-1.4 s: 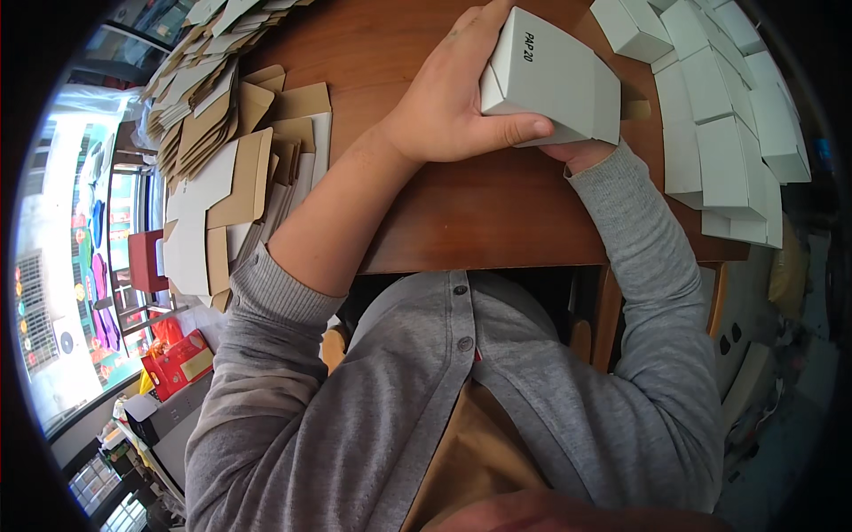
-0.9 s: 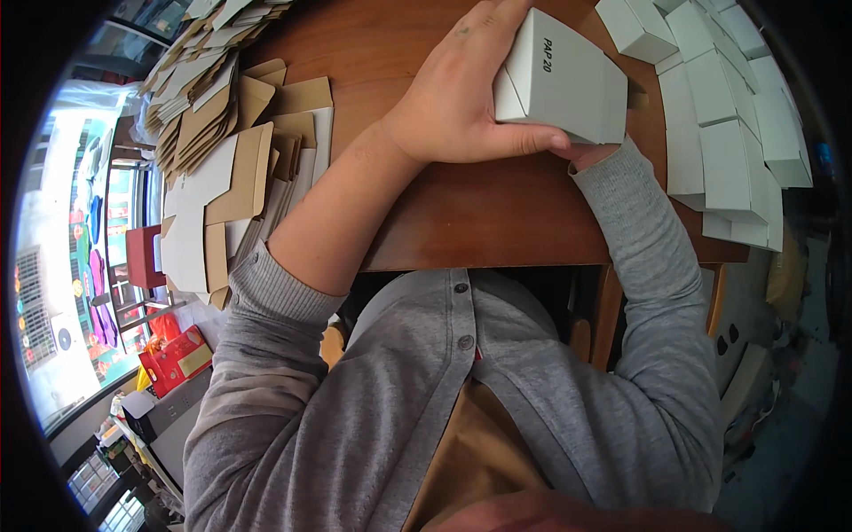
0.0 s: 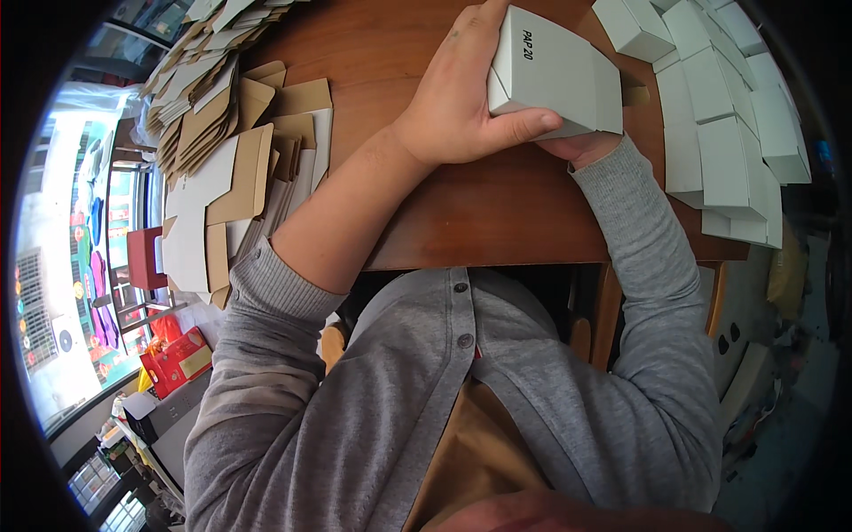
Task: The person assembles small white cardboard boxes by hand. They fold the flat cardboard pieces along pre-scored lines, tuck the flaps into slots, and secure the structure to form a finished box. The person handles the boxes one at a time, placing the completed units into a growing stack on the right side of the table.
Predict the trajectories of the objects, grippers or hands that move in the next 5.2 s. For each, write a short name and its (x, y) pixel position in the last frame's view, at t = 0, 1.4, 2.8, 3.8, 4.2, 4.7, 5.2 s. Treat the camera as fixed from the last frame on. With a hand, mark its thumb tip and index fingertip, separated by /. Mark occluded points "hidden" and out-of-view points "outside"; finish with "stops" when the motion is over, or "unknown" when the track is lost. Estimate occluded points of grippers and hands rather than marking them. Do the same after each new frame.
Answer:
small white cardboard box: (555, 74) (454, 20) (496, 39) (494, 50) stops
left hand: (550, 129)/outside outside outside (462, 30)/(472, 24) (455, 26)/(469, 24) (455, 32)/(464, 24) (454, 30)/outside
right hand: (527, 75)/(512, 48) (573, 14)/(585, 4) (542, 50)/(521, 1) (517, 46)/(511, 27) (517, 45)/(514, 30) (516, 49)/(513, 27) (501, 54)/(522, 27)

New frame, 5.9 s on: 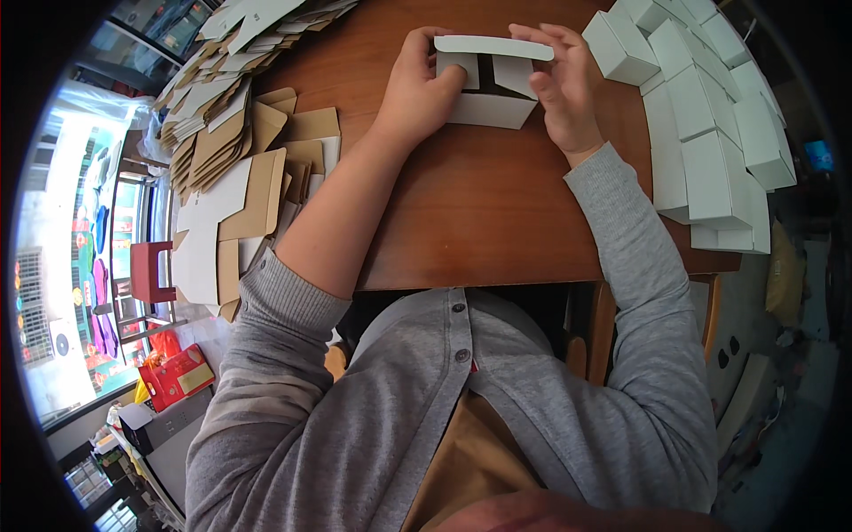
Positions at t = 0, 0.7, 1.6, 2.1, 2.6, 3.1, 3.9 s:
left hand: (457, 67)/(445, 38) (490, 113)/(485, 45) (495, 105)/(484, 46) (495, 110)/(484, 44) (493, 103)/(470, 35) (492, 106)/(462, 22) (492, 100)/(457, 23)
right hand: (533, 74)/(527, 33) (522, 75)/(516, 51) (512, 97)/(519, 72) (511, 97)/(520, 69) (507, 98)/(520, 69) (515, 89)/(524, 58) (508, 86)/(499, 55)

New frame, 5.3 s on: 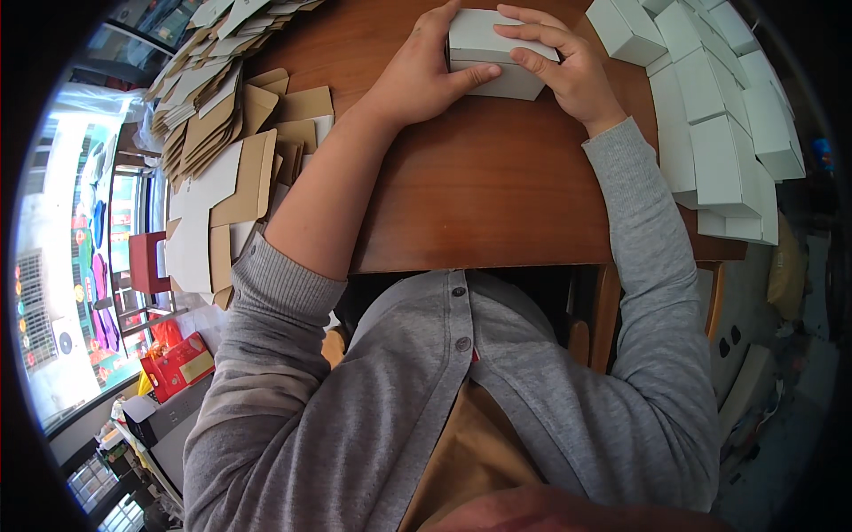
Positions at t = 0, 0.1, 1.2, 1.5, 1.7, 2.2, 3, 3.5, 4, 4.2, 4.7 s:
small white cardboard box: (501, 52) (501, 52) (502, 53) (504, 56) (502, 58) (502, 58) (501, 57) (502, 58) (602, 85) (607, 81) (637, 73)
left hand: (489, 70)/outside (491, 70)/outside (473, 43)/(455, 2) (465, 39)/(459, 2) (455, 36)/(459, 3) (460, 39)/(467, 8) (462, 45)/(456, 2) (460, 25)/(447, 10) (467, 27)/(452, 10) (469, 28)/(454, 10) (473, 31)/(459, 12)
right hand: (517, 54)/(503, 31) (517, 55)/(503, 32) (545, 44)/(518, 23) (545, 44)/(525, 6) (543, 43)/(524, 16) (547, 54)/(528, 23) (540, 60)/(526, 23) (511, 85)/(513, 22) (598, 104)/(629, 74) (581, 109)/(584, 87) (608, 80)/(619, 64)

